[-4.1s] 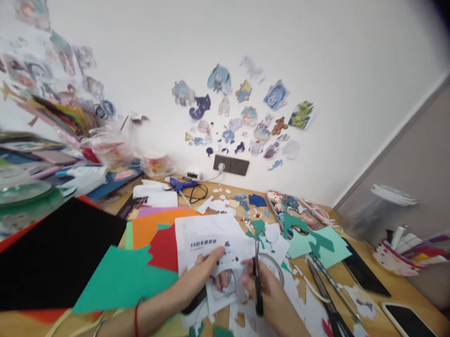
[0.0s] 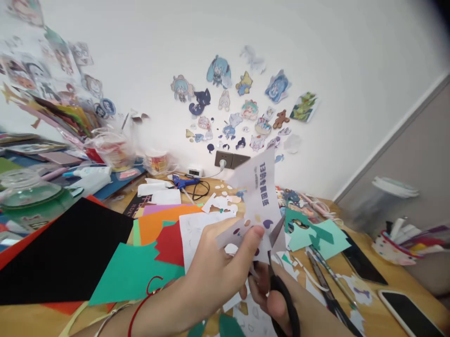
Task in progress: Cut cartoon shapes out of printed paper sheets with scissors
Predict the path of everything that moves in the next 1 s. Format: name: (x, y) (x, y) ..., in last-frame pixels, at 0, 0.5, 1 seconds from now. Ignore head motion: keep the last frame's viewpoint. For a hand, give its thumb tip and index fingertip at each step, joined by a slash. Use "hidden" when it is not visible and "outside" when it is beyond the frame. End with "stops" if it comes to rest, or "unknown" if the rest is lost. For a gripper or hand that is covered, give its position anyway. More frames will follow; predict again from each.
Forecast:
black-handled scissors: (271, 265) (311, 227) (326, 231)
white printed sheet with purple lettering: (255, 206) (282, 151) (300, 163)
left hand: (260, 228)/(254, 252) (299, 184)/(283, 214) (327, 195)/(300, 241)
right hand: (265, 288)/(254, 282) (310, 261)/(285, 257) (329, 282)/(272, 244)

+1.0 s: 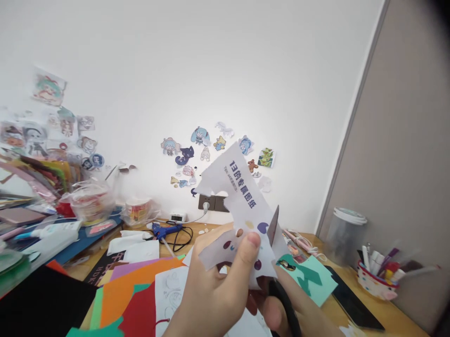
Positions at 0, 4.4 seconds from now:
white printed sheet with purple lettering: (243, 213) (273, 243)
left hand: (256, 235)/(248, 274) (250, 260)/(260, 290)

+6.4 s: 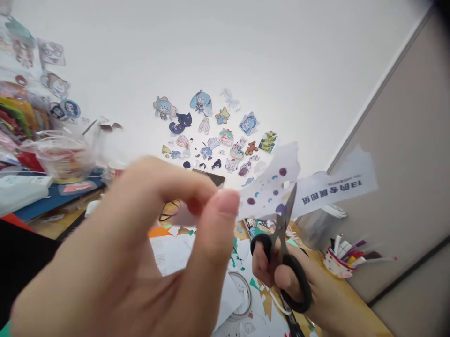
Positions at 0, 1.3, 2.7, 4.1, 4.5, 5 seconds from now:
black-handled scissors: (281, 234) (279, 249) (277, 255) (260, 245) (244, 248) (257, 243)
white printed sheet with purple lettering: (281, 195) (287, 205) (289, 203) (288, 202) (283, 181) (297, 199)
left hand: (223, 193)/(226, 210) (266, 217)/(253, 270) (264, 216)/(247, 244) (249, 204)/(246, 226) (242, 197)/(242, 209) (248, 205)/(245, 222)
right hand: (279, 275)/(261, 273) (288, 311)/(259, 285) (260, 308)/(273, 303) (239, 301)/(240, 284) (245, 300)/(231, 315) (256, 276)/(226, 275)

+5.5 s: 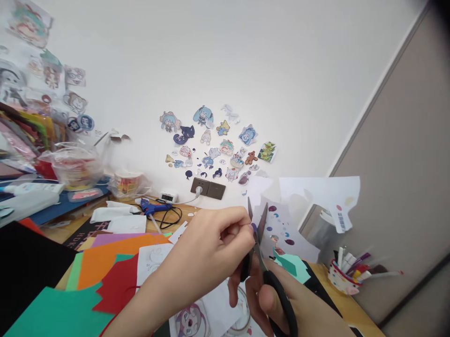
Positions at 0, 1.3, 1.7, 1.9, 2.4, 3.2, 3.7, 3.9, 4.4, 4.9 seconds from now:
white printed sheet with purple lettering: (292, 220) (296, 233) (294, 227) (295, 230) (295, 241) (296, 246) (290, 218) (230, 308) stops
left hand: (243, 228)/(235, 248) (246, 231)/(243, 249) (249, 227)/(244, 246) (245, 228)/(240, 246) (239, 238)/(237, 250) (249, 221)/(244, 242) (247, 218)/(243, 238) (247, 225)/(240, 244) (242, 230)/(237, 245) (245, 230)/(238, 246)
right hand: (257, 290)/(234, 283) (265, 301)/(247, 296) (265, 301)/(250, 296) (263, 298)/(250, 292) (252, 306)/(260, 296) (250, 288)/(256, 291) (267, 290)/(249, 290) (263, 300)/(245, 292) (265, 301)/(243, 294) (265, 301)/(247, 296)

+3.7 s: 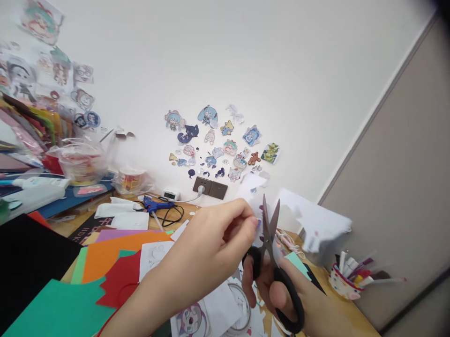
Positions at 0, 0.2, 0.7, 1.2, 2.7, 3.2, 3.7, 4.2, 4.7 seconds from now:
white printed sheet with purple lettering: (295, 220) (235, 308) stops
left hand: (253, 218)/(249, 238) (252, 225)/(245, 244) (247, 229)/(242, 245) (250, 230)/(243, 246) (258, 227)/(254, 244) (255, 228)/(251, 243) stops
right hand: (272, 291)/(252, 290) (269, 300)/(249, 292) (271, 301)/(247, 294) (271, 302)/(251, 296) (271, 304)/(250, 292) (272, 300)/(252, 289) (273, 303)/(255, 292) (273, 306)/(254, 290) (275, 308)/(265, 295)

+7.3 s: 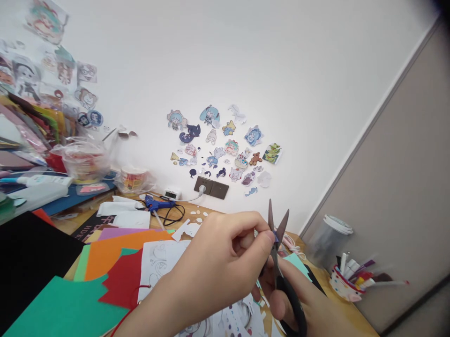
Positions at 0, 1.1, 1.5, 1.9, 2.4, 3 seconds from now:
black-handled scissors: (275, 251) (273, 249) (274, 245) (337, 245) (352, 262) (352, 271)
tiny purple paper cutout: (275, 237) (275, 236) (275, 232) (277, 241) (278, 253) hidden
left hand: (267, 233)/(263, 258) (267, 241)/(270, 267) (271, 234)/(268, 262) (271, 239)/(266, 263) (273, 252)/(254, 269) (263, 261)/(251, 276)
right hand: (277, 303)/(262, 291) (266, 292)/(254, 283) (253, 279)/(251, 274) (299, 263)/(286, 254) (281, 251)/(298, 257) (314, 280)/(330, 280)

